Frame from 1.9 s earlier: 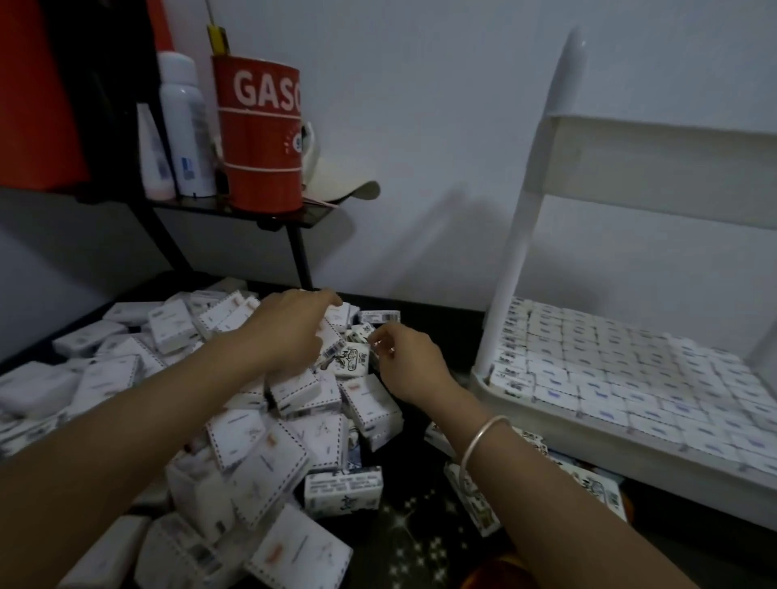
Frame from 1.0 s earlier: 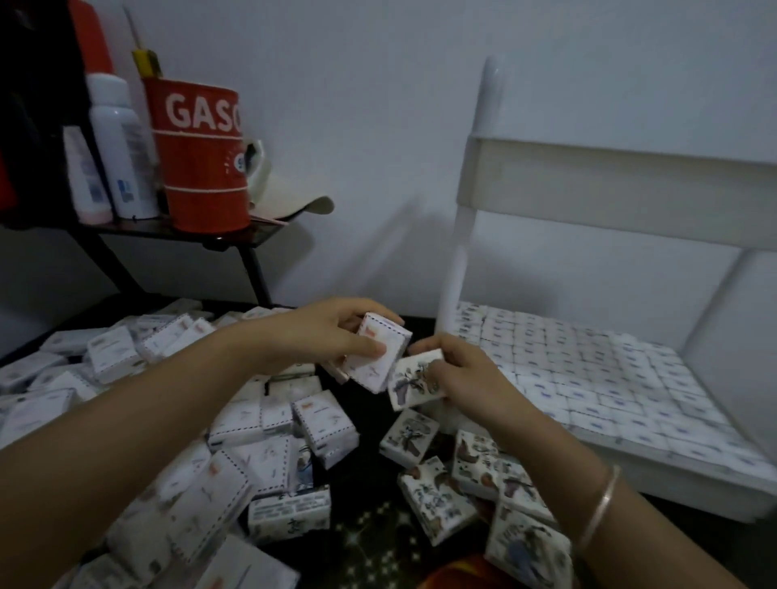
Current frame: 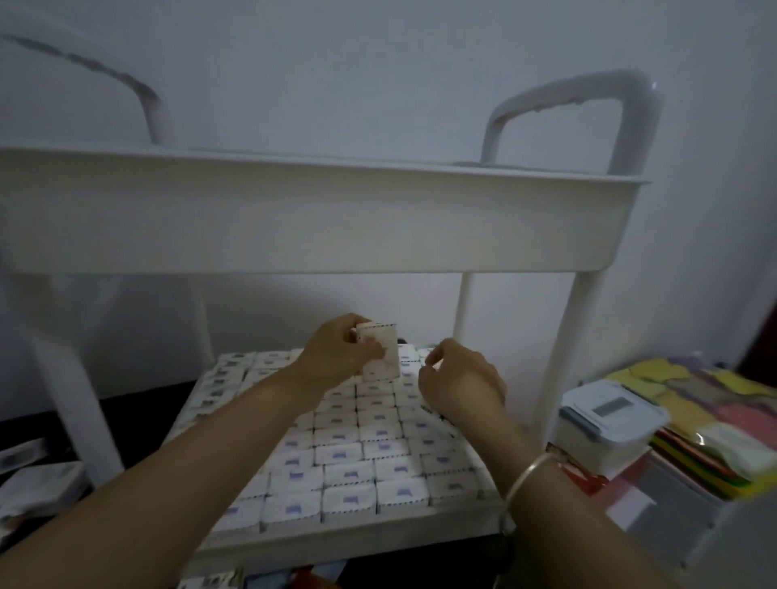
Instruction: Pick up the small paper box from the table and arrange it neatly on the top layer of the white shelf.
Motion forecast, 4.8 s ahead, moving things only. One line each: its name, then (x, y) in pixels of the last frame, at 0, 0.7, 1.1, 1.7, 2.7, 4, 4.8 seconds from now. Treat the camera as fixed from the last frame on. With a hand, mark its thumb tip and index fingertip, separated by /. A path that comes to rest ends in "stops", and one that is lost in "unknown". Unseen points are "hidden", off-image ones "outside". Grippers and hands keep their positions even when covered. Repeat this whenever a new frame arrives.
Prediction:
white dashed-border box: (379, 351) (425, 329) (433, 336) (434, 352) (428, 346) hidden hidden
illustrated small box: hidden hidden hidden (477, 339) (463, 364) hidden hidden
left hand: (382, 349)/(379, 336) (423, 332)/(423, 320) (433, 347)/(432, 327) (434, 342)/(432, 346) (465, 400)/(455, 361) (374, 380)/(393, 372) outside
right hand: (431, 362)/(431, 361) (430, 346)/(426, 348) (429, 347)/(427, 348) (512, 322)/(528, 316) (476, 330)/(490, 324) (431, 343)/(424, 328) outside

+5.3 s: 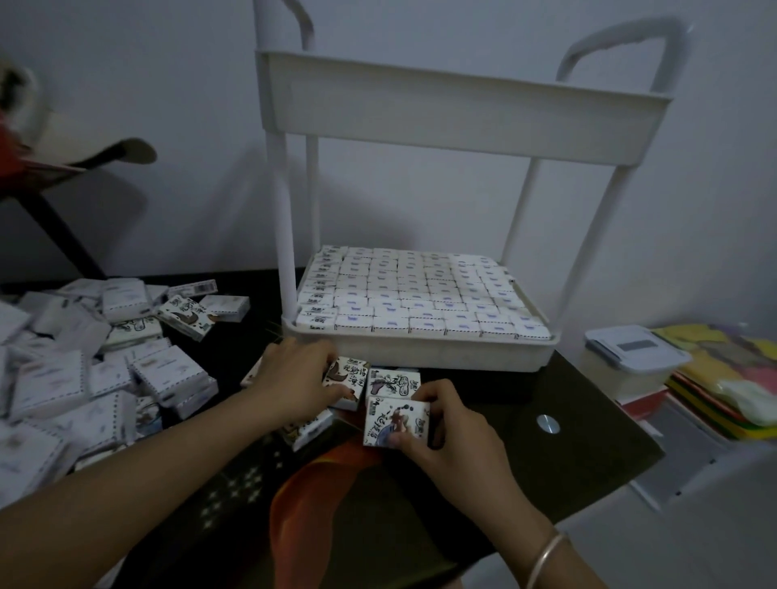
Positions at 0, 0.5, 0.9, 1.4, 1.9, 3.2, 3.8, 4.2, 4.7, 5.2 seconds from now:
box with blue illustration: (396, 421) (491, 308) hidden hidden hidden hidden hidden hidden hidden hidden
box with brown illustration: (346, 379) (390, 338) (442, 275) (442, 277) (457, 286) hidden hidden hidden hidden hidden
white dashed-border box: hidden hidden hidden hidden hidden hidden (70, 548) (70, 548) (70, 548) (102, 544)
left hand: (351, 384)/(337, 358) (390, 356)/(388, 327) (449, 276)/(442, 258) (446, 280)/(440, 263) (455, 286)/(440, 259) (503, 329)/(521, 315) (285, 357)/(301, 362) outside/(24, 441) outside outside
right hand: (385, 435)/(411, 393) (500, 296)/(499, 276) (528, 246)/(522, 223) (517, 283)/(527, 278) (447, 257)/(448, 254) (525, 283)/(521, 282) (341, 360)/(346, 363) (72, 495)/(84, 401) outside outside/(16, 443)

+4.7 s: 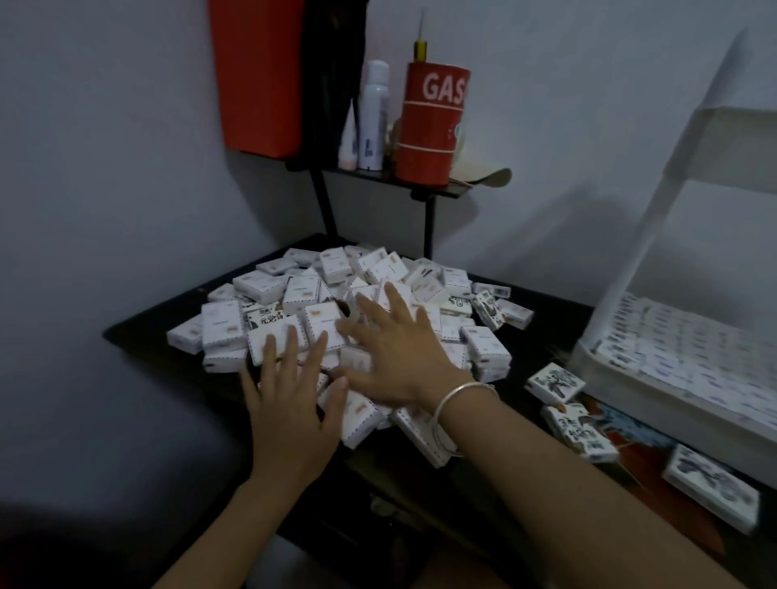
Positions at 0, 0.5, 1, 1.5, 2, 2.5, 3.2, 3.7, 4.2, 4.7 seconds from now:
white dashed-border box: (357, 417) (424, 435) (469, 449) (464, 448) (493, 437) (658, 296) outside outside (774, 101) (774, 101)
white dashed-border box: (422, 436) (422, 436) (422, 436) (514, 498) (552, 483) (736, 375) outside outside (772, 99) (766, 102)
left hand: (340, 374)/(323, 336) (409, 395)/(387, 351) (446, 403)/(427, 353) (449, 469)/(462, 409) (506, 469)/(500, 410) (665, 303)/(673, 279) outside (776, 99)/outside (755, 23)/outside (619, 210)/(648, 216)
right hand: (336, 368)/(339, 313) (396, 383)/(400, 345) (475, 367)/(475, 324) (510, 501)/(519, 453) (540, 492)/(565, 451) (741, 376)/(747, 349) outside outside (776, 90)/(750, 86) outside/(769, 74)

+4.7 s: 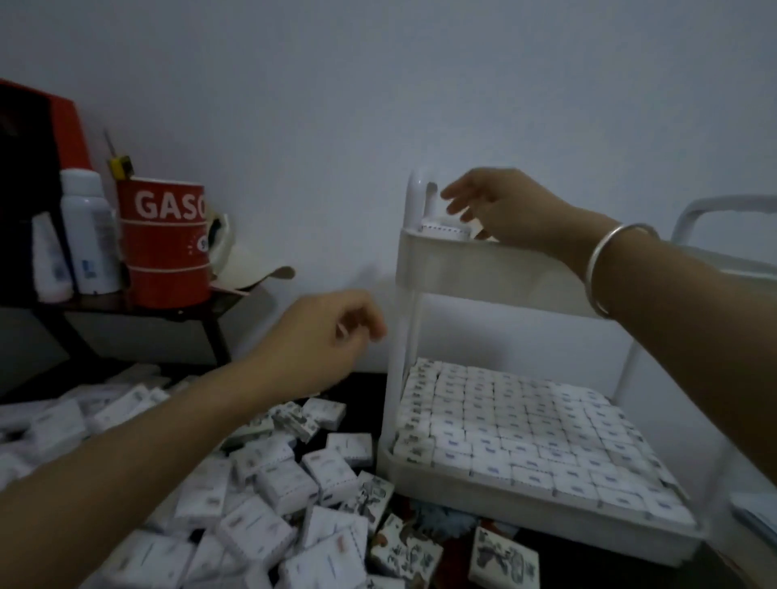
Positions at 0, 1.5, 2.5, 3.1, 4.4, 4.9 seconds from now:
white dashed-border box: hidden (339, 398) (451, 212) (444, 223) stops
white dashed-border box: hidden (401, 473) (531, 169) (453, 217) hidden hidden
left hand: (362, 328)/(384, 334) (344, 390)/(359, 355) (457, 217)/(465, 201) (447, 172)/(458, 189) (279, 455)/(281, 443) (317, 501)/(295, 461)
right hand: (486, 205)/(446, 199) (382, 468)/(391, 433) (537, 143)/(553, 124) (452, 211)/(453, 209) (352, 447)/(346, 439) (327, 474)/(328, 417)

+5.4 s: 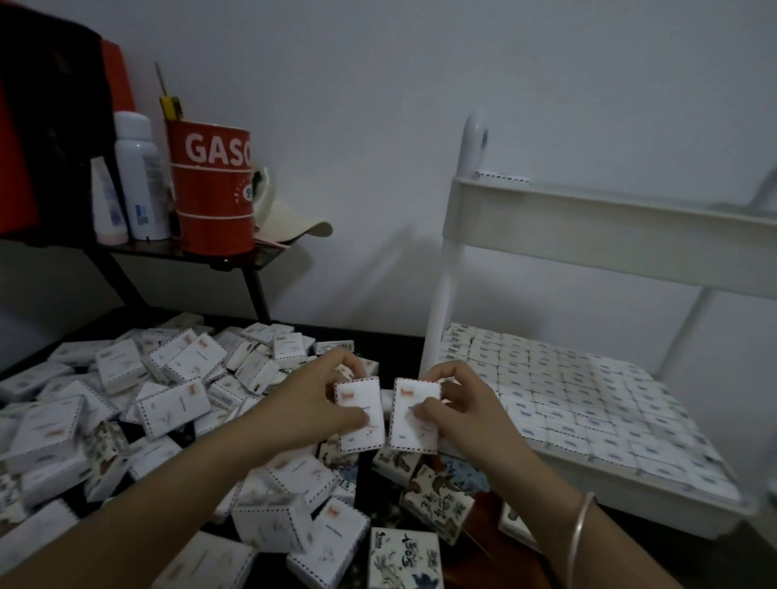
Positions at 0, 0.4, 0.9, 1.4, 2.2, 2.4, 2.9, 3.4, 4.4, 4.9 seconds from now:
white dashed-border box: (361, 414) (455, 278) (530, 68) (506, 151) (490, 177) stops
white dashed-border box: (415, 415) (523, 303) (599, 103) (565, 125) (489, 169) (486, 174) hidden hidden hidden hidden
white dashed-border box: hidden (360, 424) (360, 424) (360, 424) (360, 424) (360, 424) (360, 424) (357, 429) (299, 373) (437, 148)
white dashed-border box: hidden (385, 400) (385, 400) (385, 400) (385, 400) (385, 400) (385, 400) (369, 399) (358, 386) (484, 269)
left hand: (366, 418)/(366, 383) (460, 274)/(461, 228) (536, 69)/(531, 51) (508, 142)/(538, 95) (496, 98)/(514, 102) (480, 91)/(494, 79) (395, 295)/(412, 295) (361, 428)/(359, 406) (310, 367)/(317, 344) (442, 148)/(453, 110)
right hand: (415, 401)/(424, 386) (524, 284)/(533, 268) (614, 78)/(618, 54) (562, 101)/(575, 98) (496, 170)/(494, 164) (508, 168)/(488, 174) (461, 151)/(447, 152) (386, 403)/(368, 389) (341, 378)/(347, 363) (480, 255)/(463, 239)

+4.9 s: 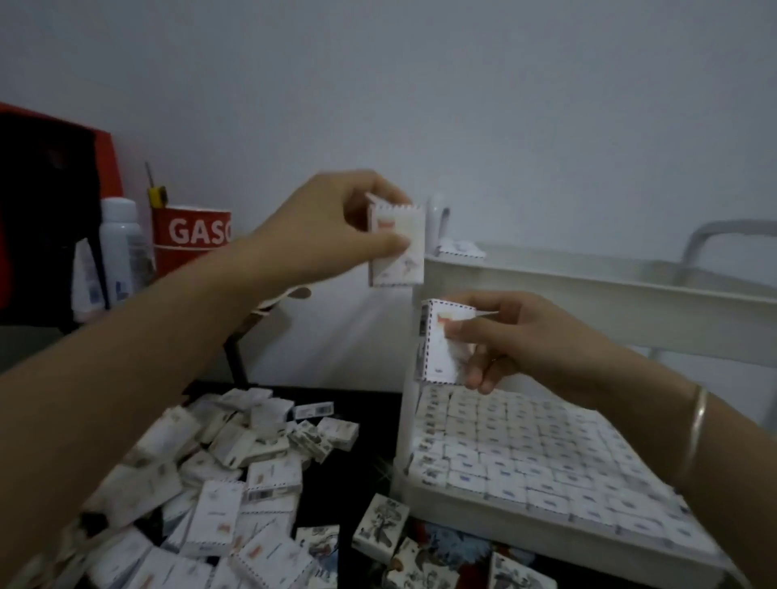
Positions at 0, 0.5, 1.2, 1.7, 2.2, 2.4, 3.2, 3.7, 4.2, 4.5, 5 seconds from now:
white dashed-border box: (396, 244) (493, 199) (458, 243) (450, 244) (450, 244) (450, 244) hidden hidden hidden hidden hidden
white dashed-border box: (447, 342) (537, 232) (491, 224) (451, 243) (449, 239) (448, 240) hidden hidden hidden hidden hidden
white dashed-border box: outside outside outside outside outside outside outside outside (271, 564) (341, 508) (467, 249)
white dashed-border box: (273, 560) (273, 560) (273, 560) (273, 560) (273, 560) (273, 560) (273, 560) (280, 559) (327, 515) (401, 494) (539, 330)
left hand: (403, 239)/(410, 206) (491, 192)/(503, 169) (459, 240)/(468, 237) (462, 173)/(471, 180) (436, 189)/(453, 230) (437, 190)/(453, 230) (331, 378)/(349, 384) outside/(268, 563) (269, 581)/(268, 542) (329, 501)/(345, 485) (452, 239)/(456, 229)
right hand: (443, 330)/(427, 315) (541, 216)/(530, 215) (487, 213)/(497, 210) (466, 236)/(453, 244) (462, 242)/(457, 258) (464, 244)/(456, 260) (400, 292)/(407, 315) (262, 559)/(287, 533) (313, 524)/(327, 467) (388, 480)/(390, 449) (529, 301)/(534, 294)

